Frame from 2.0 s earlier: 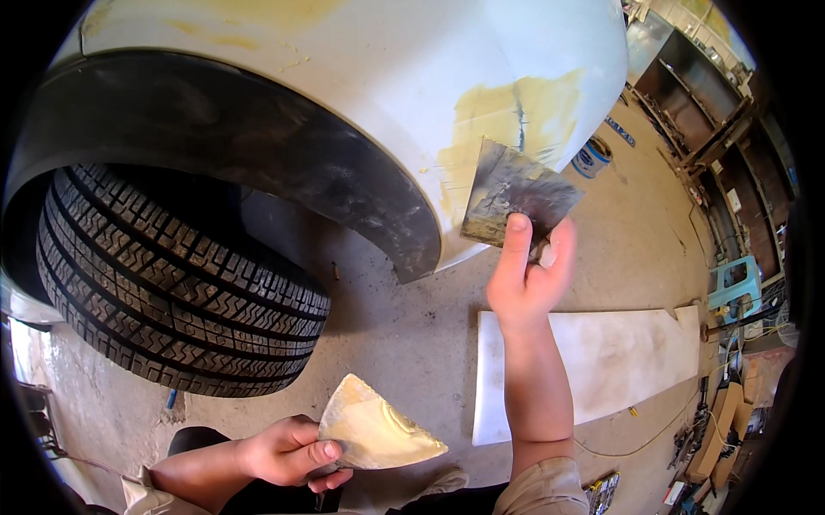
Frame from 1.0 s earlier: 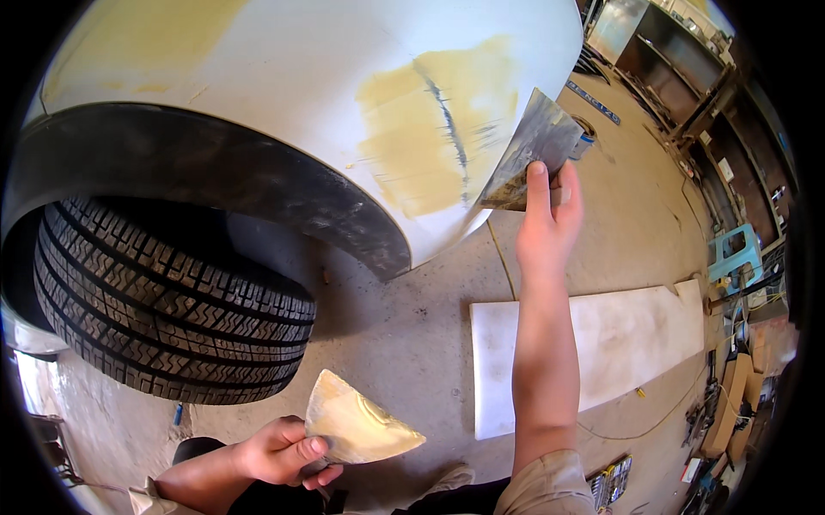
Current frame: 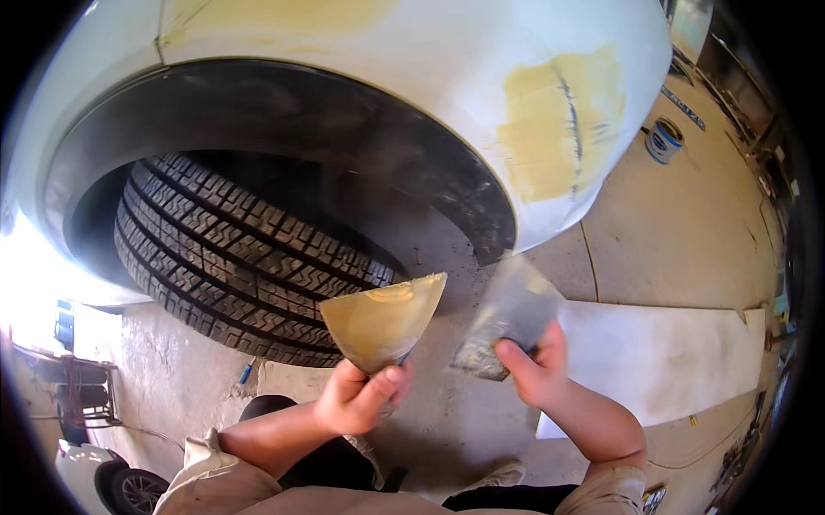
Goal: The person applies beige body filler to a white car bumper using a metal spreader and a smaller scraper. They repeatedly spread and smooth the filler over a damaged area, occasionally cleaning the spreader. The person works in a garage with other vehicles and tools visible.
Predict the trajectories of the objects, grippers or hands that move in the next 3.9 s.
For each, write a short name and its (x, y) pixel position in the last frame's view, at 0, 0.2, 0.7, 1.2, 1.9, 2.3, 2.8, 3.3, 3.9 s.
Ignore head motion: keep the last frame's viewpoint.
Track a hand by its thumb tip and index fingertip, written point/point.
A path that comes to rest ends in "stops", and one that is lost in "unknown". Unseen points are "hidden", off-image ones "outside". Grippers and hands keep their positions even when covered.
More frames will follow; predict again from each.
rectangular metal spreader: (511, 317) (494, 364) (443, 353) (590, 242) (533, 218) (529, 240) (520, 235) (511, 222) (541, 206)
filler-coated triangular scraper: (382, 322) (390, 331) (389, 322) (331, 342) (315, 346) stops
left hand: (393, 370)/(398, 389) (404, 382)/(410, 389) (390, 382)/(393, 391) (335, 393)/(360, 377) (329, 381)/(335, 392) (335, 382)/(348, 385) (336, 385)/(355, 380) (335, 383)/(341, 393) (334, 380)/(340, 391)
right hand: (500, 344)/(498, 325) (488, 377)/(485, 346) (477, 378)/(437, 354) (575, 275)/(594, 248) (522, 245)/(552, 213) (516, 260)/(549, 230) (508, 259)/(538, 225) (499, 248)/(522, 218) (530, 239)/(562, 201)

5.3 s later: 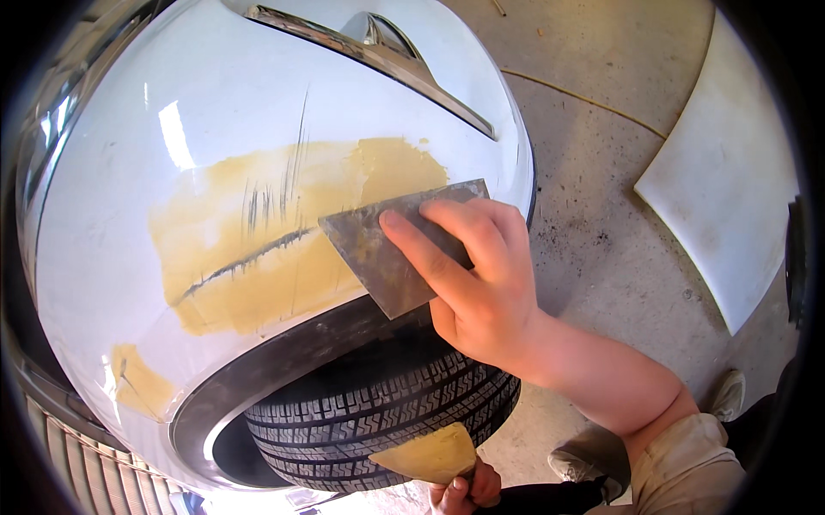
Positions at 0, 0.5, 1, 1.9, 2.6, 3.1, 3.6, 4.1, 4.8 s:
rectangular metal spreader: (405, 242) (432, 266) (363, 232) (484, 289) (434, 420) (324, 192) (365, 275) (443, 396) (393, 175)
filler-coated triangular scraper: (431, 456) (427, 465) (429, 462) (426, 464) (390, 474) (447, 453) (451, 459) (439, 461) (431, 464)
left hand: (450, 479)/(472, 471) (448, 489)/(469, 485) (446, 486)/(471, 484) (442, 489)/(470, 469) (384, 491)/(439, 497) (444, 475)/(471, 451) (452, 478)/(471, 456) (448, 484)/(468, 461) (415, 488)/(465, 483)
right hand: (445, 268)/(398, 222) (464, 282)/(417, 247) (437, 250)/(359, 203) (478, 324)/(453, 287) (515, 405)/(457, 406) (395, 210)/(306, 162) (406, 287)/(341, 256) (462, 412)/(401, 392) (476, 181)/(399, 141)

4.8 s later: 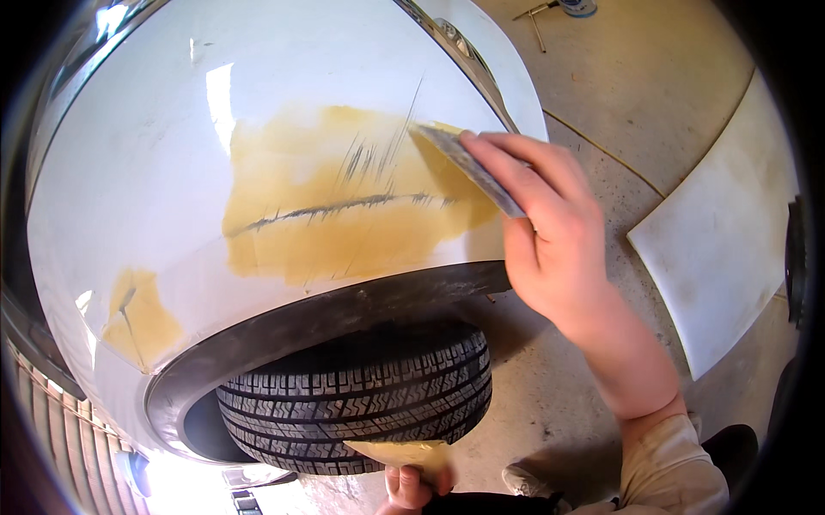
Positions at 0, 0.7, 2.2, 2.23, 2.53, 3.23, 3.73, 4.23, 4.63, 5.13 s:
rectangular metal spreader: (469, 170) (460, 268) (484, 257) (482, 262) (483, 365) (517, 207) (461, 349) (531, 202) (456, 169) (448, 246)
filler-coated triangular scraper: (407, 454) (400, 455) (395, 455) (394, 455) (398, 451) (393, 453) (406, 457) (388, 442) (393, 444) (397, 452)
left hand: (392, 475)/(436, 478) (391, 473)/(433, 483) (382, 471)/(427, 478) (383, 470)/(427, 477) (385, 465)/(429, 471) (380, 472)/(428, 484) (397, 471)/(436, 471) (378, 462)/(421, 472) (387, 464)/(428, 475) (387, 471)/(432, 478)
right hand: (532, 195)/(489, 144) (473, 291)/(457, 254) (504, 281)/(489, 229) (501, 286)/(486, 235) (489, 386)/(452, 352) (544, 245)/(525, 193) (500, 375)/(464, 349) (559, 237)/(521, 191) (506, 200)/(468, 145) (477, 268)/(453, 226)

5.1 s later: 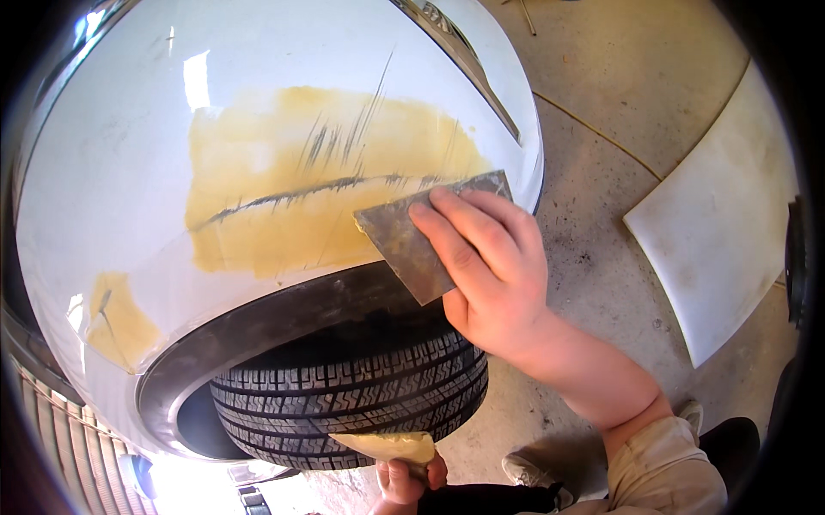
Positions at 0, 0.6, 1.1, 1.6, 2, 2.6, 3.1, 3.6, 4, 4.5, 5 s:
rectangular metal spreader: (428, 232) (435, 423) (453, 408) (443, 395) (463, 437) (447, 379) (286, 76) (292, 154) (299, 204) (315, 252) (373, 284)
filler-coated triangular scraper: (391, 447) (403, 454) (342, 465) (370, 460) (354, 443) (377, 439) (408, 440) (410, 438) (422, 435) (435, 421) (436, 424)
left hand: (380, 467)/(427, 472) (391, 474)/(428, 444) (344, 484)/(406, 490) (363, 479)/(418, 482) (349, 467)/(411, 470) (364, 461)/(422, 460) (393, 470)/(436, 441) (390, 468)/(436, 443) (401, 464)/(447, 441) (413, 454)/(458, 437) (415, 460)/(461, 442)
right hand: (461, 255)/(430, 211) (464, 425)/(421, 414) (496, 416)/(436, 413) (494, 400)/(450, 395) (501, 416)/(463, 418) (497, 376)/(450, 363) (367, 132)/(272, 68) (327, 174)/(258, 143) (342, 223)/(264, 196) (354, 270)/(287, 256) (399, 302)/(350, 289)

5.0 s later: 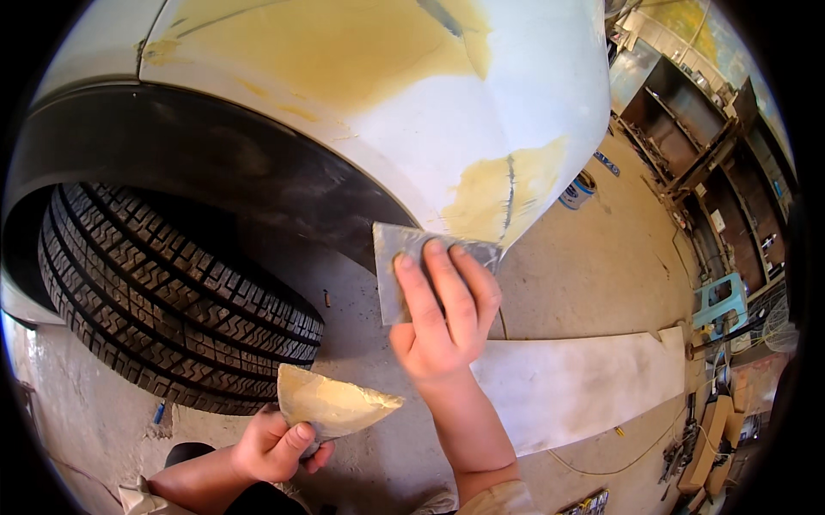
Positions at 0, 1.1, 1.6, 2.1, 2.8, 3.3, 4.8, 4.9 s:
rectangular metal spreader: (428, 270) (451, 339) (398, 377) (358, 423) (488, 392) (407, 421) (396, 402) (384, 416)
filler-coated triangular scraper: (333, 402) (333, 387) (314, 400) (297, 421) (316, 386) (339, 410) (380, 451) (376, 452)
left hand: (306, 431)/(340, 427) (319, 418)/(348, 416) (323, 426)/(329, 381) (324, 436)/(309, 383) (309, 423)/(321, 412) (324, 439)/(315, 458) (353, 465)/(362, 489) (350, 467)/(363, 485)
right hand: (425, 294)/(411, 259) (471, 347)/(465, 322) (410, 373)/(398, 344) (368, 405)/(339, 380) (481, 410)/(484, 361) (407, 424)/(401, 412) (383, 365)/(368, 421) (365, 381)/(349, 429)

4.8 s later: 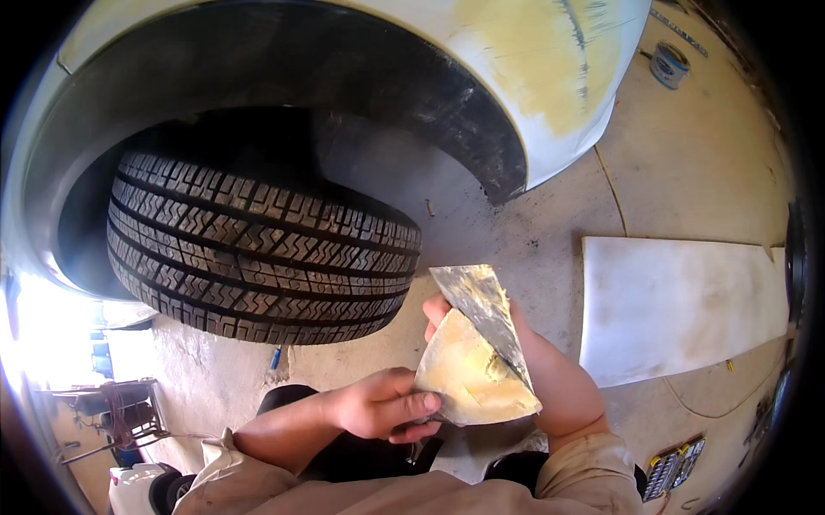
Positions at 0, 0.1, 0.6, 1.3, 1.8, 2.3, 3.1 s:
rectangular metal spreader: (482, 314) (469, 332) (519, 255) (474, 351) (452, 314) (444, 302) (491, 278)
filler-coated triangular scraper: (469, 376) (462, 378) (395, 332) (375, 336) (327, 296) (256, 302) (359, 275)
left hand: (433, 395)/(446, 423) (427, 397)/(446, 419) (371, 363)/(401, 370) (344, 362)/(381, 365) (325, 339)/(368, 342) (249, 327)/(289, 349) (397, 321)/(400, 328)
right hand: (463, 266)/(450, 339) (443, 288)/(429, 351) (536, 277)/(516, 242) (503, 349)/(471, 336) (473, 333)/(451, 322) (465, 303)/(450, 296) (482, 318)/(480, 276)

